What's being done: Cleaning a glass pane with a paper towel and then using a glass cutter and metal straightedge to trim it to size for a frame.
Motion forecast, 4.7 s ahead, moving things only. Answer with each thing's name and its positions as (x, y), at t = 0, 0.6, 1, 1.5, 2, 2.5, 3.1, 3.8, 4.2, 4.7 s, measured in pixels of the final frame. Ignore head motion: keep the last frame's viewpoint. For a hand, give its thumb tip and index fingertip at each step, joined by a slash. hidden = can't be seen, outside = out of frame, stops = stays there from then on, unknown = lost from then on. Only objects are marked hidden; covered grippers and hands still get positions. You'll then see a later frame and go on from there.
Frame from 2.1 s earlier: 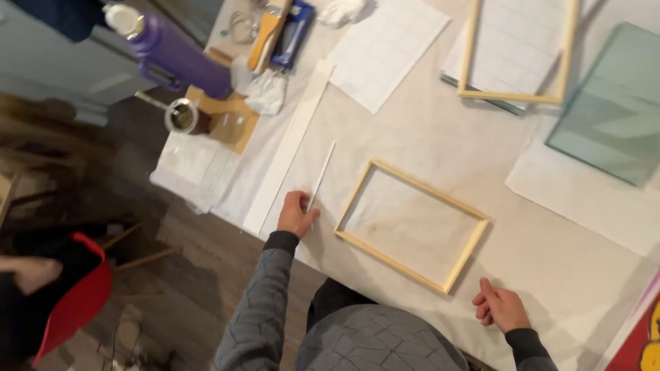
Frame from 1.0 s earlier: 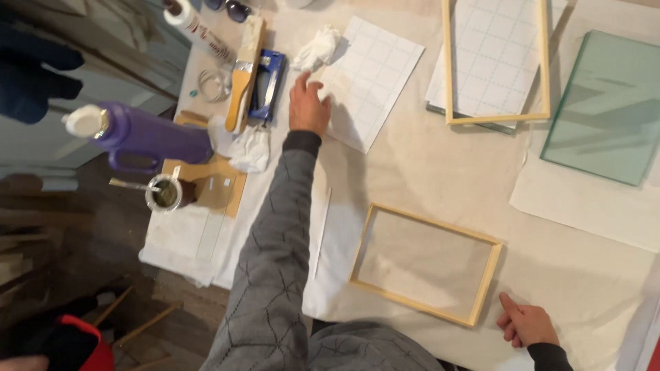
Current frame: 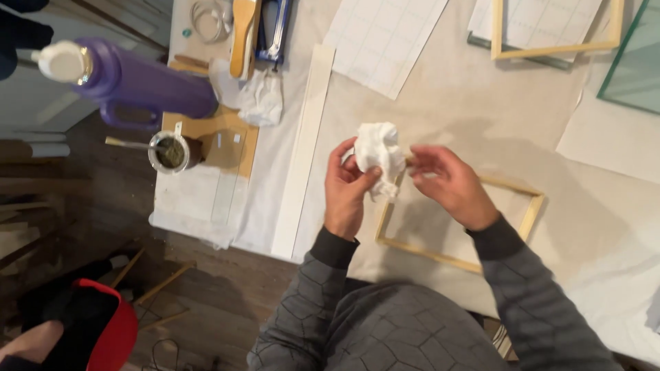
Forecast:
crumpled white paper towel: (378, 155) (373, 192) (399, 209) (427, 245) (403, 241) (407, 269) (384, 227) (374, 262) (414, 289) (492, 306)
crumpled white paper towel: (256, 98) (256, 98) (256, 98) (284, 111) (365, 190) (347, 179) (328, 286) (303, 245) (285, 208) (446, 188)
torn piece of paper towel: hidden hidden hidden hidden hidden (378, 230) (377, 187) (291, 193) stops
left hand: (375, 170)/(356, 142) (345, 201)/(356, 193) (294, 148)/(288, 137) (277, 125)/(260, 115) (352, 194)/(351, 178) (334, 183)/(333, 169) (323, 280)/(324, 269) (279, 247)/(282, 229) (288, 219)/(286, 211) (463, 197)/(453, 185)
right hand: (419, 185)/(415, 160) (384, 197)/(391, 188) (398, 216)/(400, 200) (430, 232)/(414, 235) (376, 221)/(376, 182) (385, 247)/(386, 244) (372, 208)/(373, 207) (357, 242)/(349, 242) (428, 275)/(413, 277) (524, 325)/(514, 296)

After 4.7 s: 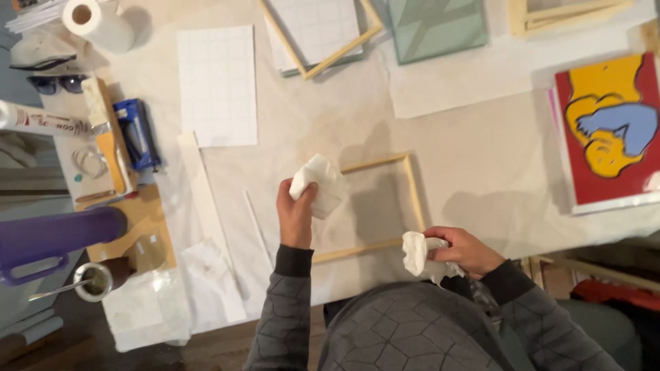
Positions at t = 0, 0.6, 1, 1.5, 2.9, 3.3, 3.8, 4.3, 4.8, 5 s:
crumpled white paper towel: (421, 256) (510, 34) (480, 30) (496, 17) (494, 28) (491, 28) (493, 26) (495, 19) stops
crumpled white paper towel: (318, 183) (399, 53) (422, 33) (421, 28) (423, 34) (423, 34) stops
left hand: (312, 185)/(305, 180) (393, 58)/(383, 67) (417, 31)/(408, 41) (411, 25)/(411, 40) (416, 36)/(404, 34) (415, 36)/(404, 33) (414, 37)/(404, 33) (421, 36)/(411, 32) (416, 40)/(407, 37) (419, 41)/(408, 36)
right hand: (428, 256)/(417, 237) (522, 32)/(523, 14) (488, 35)/(485, 17) (511, 14)/outside (508, 22)/(504, 4) (505, 23)/(502, 7) (508, 20)/(504, 4) (511, 15)/outside stops

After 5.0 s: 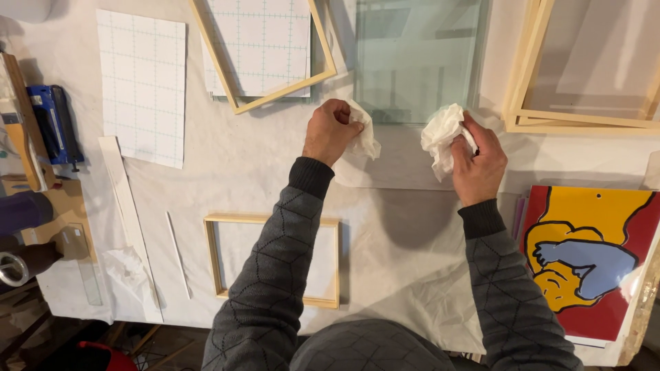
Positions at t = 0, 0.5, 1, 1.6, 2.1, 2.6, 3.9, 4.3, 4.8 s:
crumpled white paper towel: (442, 135) (443, 136) (437, 144) (462, 134) (451, 136) (445, 138) (452, 138) (453, 142) (451, 160)
crumpled white paper towel: (363, 130) (366, 128) (361, 132) (361, 132) (361, 130) (360, 131) (363, 132) (359, 134) (349, 150)
clear glass pane: hidden hidden (421, 53) (422, 59) (419, 58) (421, 58) (425, 55) (424, 60) (412, 71)
left hand: (359, 125)/(350, 113) (362, 125)/(349, 115) (356, 127)/(346, 118) (357, 126)/(349, 117) (357, 125)/(345, 114) (359, 124)/(346, 117) (359, 125)/(347, 115) (357, 127)/(347, 124) (347, 140)/(341, 135)
right hand: (460, 137)/(466, 114) (461, 139)/(466, 117) (456, 145)/(460, 126) (471, 137)/(467, 127) (463, 137)/(468, 129) (458, 135)/(459, 132) (463, 136)/(473, 131) (463, 140)/(458, 132) (461, 157)/(457, 144)

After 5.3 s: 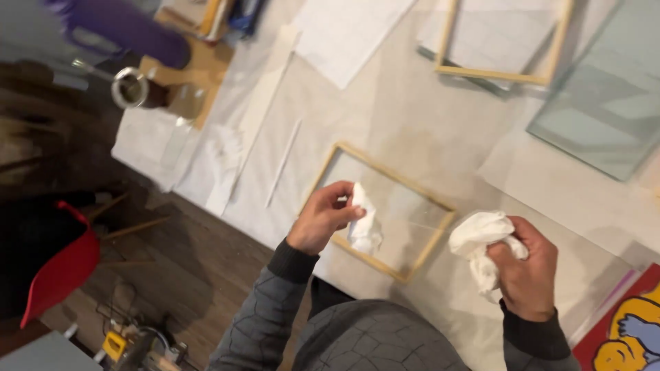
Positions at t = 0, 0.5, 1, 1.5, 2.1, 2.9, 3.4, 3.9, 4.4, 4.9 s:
crumpled white paper towel: (481, 245) (317, 246) (206, 266) (214, 242) (178, 221) (234, 135) (364, 151) (402, 101) (394, 102) (402, 100)
crumpled white paper towel: (362, 220) (274, 248) (234, 231) (247, 229) (252, 234) (199, 224) (231, 199) (302, 129) (366, 111) (363, 108)
clear glass pane: (428, 165) (297, 166) (250, 176) (290, 178) (250, 178) (210, 125) (326, 151) (432, 131) (433, 123) (436, 125)
clear glass pane: (428, 165) (297, 166) (250, 176) (290, 178) (250, 178) (210, 125) (326, 151) (432, 131) (433, 123) (436, 125)
left hand: (363, 211)/(361, 202) (269, 237)/(276, 231) (226, 224)/(239, 223) (241, 225)/(251, 223) (247, 233)/(255, 232) (186, 221)/(194, 216) (221, 194)/(225, 180) (298, 136)/(297, 122) (352, 119)/(352, 116) (351, 113)/(352, 112)
right hand: (493, 243)/(487, 221) (321, 238)/(324, 232) (206, 258)/(223, 251) (227, 241)/(217, 223) (192, 216)/(175, 210) (239, 135)/(228, 116) (369, 161)/(371, 157) (411, 110)/(412, 102) (403, 105)/(407, 99) (408, 96)/(420, 90)

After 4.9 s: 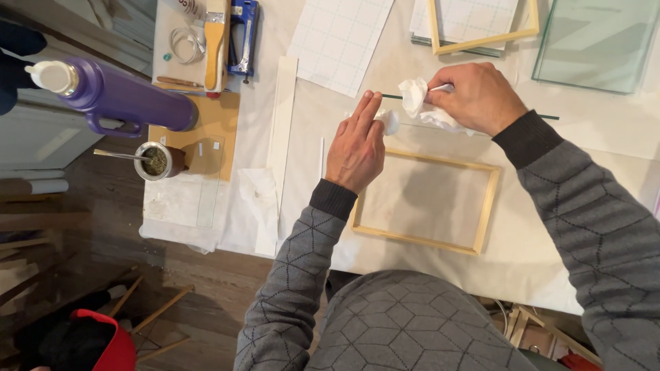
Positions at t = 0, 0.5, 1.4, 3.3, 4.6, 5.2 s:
crumpled white paper towel: (421, 103) (419, 100) (422, 63) hidden outside outside
crumpled white paper towel: (387, 122) (388, 121) (387, 121) (387, 117) (382, 103) (390, 126)
clear glass pane: (464, 115) (464, 114) (467, 78) hidden outside outside
clear glass pane: (464, 115) (464, 114) (459, 113) (452, 93) (421, 81) (465, 99)
left hand: (376, 130)/(377, 129) (377, 130)/(377, 126) (375, 132)/(376, 127) (379, 128)/(380, 124) (381, 115)/(379, 112) (379, 135)/(378, 124)
right hand: (427, 97)/(434, 88) (427, 95)/(433, 92) (430, 77)/(436, 58) unknown

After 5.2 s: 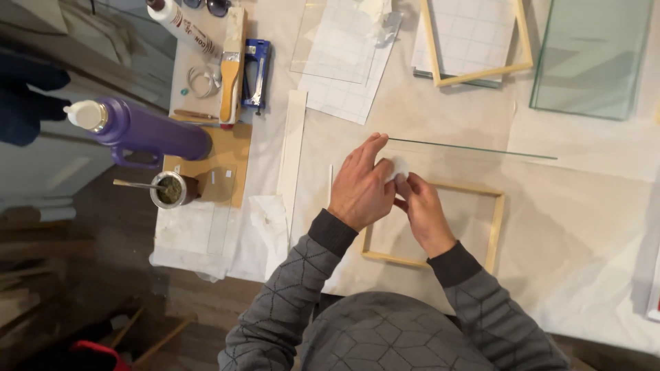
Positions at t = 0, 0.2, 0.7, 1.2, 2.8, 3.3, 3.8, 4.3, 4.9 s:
crumpled white paper towel: (398, 172) (402, 171) (533, 132) (432, 128) hidden hidden (483, 82) (436, 228) (426, 248)
clear glass pane: (469, 151) (470, 155) (464, 155) (466, 153) hidden hidden hidden (439, 251) (434, 258)
left hand: (388, 182)/(387, 171) (389, 183)/(392, 154) (378, 178)/(390, 153) (382, 176)/(386, 155) (359, 282)/(337, 263) (360, 276)/(337, 255) (365, 272)/(349, 251) (379, 262)/(359, 240) (384, 260)/(358, 233)
right hand: (403, 178)/(393, 179) (403, 183)/(402, 184) (517, 166)/(523, 163) (434, 150)/(436, 134) unknown

